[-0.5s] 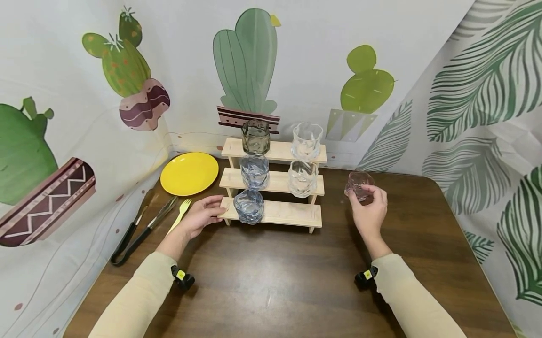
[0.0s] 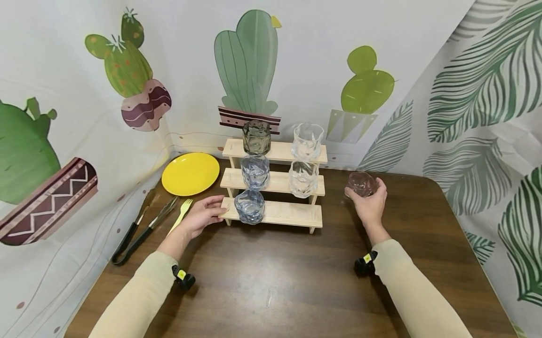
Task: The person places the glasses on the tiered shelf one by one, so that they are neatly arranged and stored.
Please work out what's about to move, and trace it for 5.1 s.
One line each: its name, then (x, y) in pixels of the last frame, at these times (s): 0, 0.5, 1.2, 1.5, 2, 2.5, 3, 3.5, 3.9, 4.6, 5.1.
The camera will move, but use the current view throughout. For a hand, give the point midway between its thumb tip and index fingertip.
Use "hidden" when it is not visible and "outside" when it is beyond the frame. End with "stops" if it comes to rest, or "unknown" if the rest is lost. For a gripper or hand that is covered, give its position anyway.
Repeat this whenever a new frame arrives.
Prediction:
pink glass: (362, 185) (361, 185) (360, 186) (359, 186) (359, 187) (360, 187) (360, 187) (362, 186) (361, 190) (337, 206) (317, 211)
right hand: (364, 183) (362, 184) (362, 184) (362, 185) (363, 183) (360, 185) (363, 185) (365, 184) (364, 188) (340, 206) (319, 212)

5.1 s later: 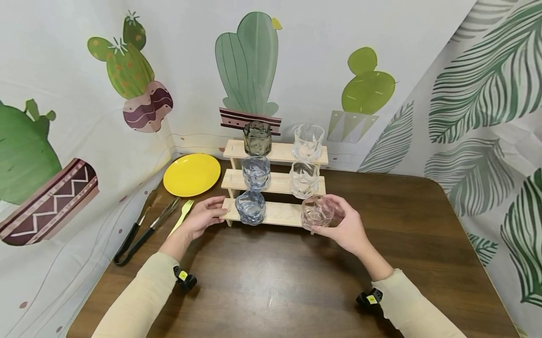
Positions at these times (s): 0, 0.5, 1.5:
pink glass: (318, 212) (308, 215) (303, 214)
right hand: (319, 213) (308, 216) (305, 215)

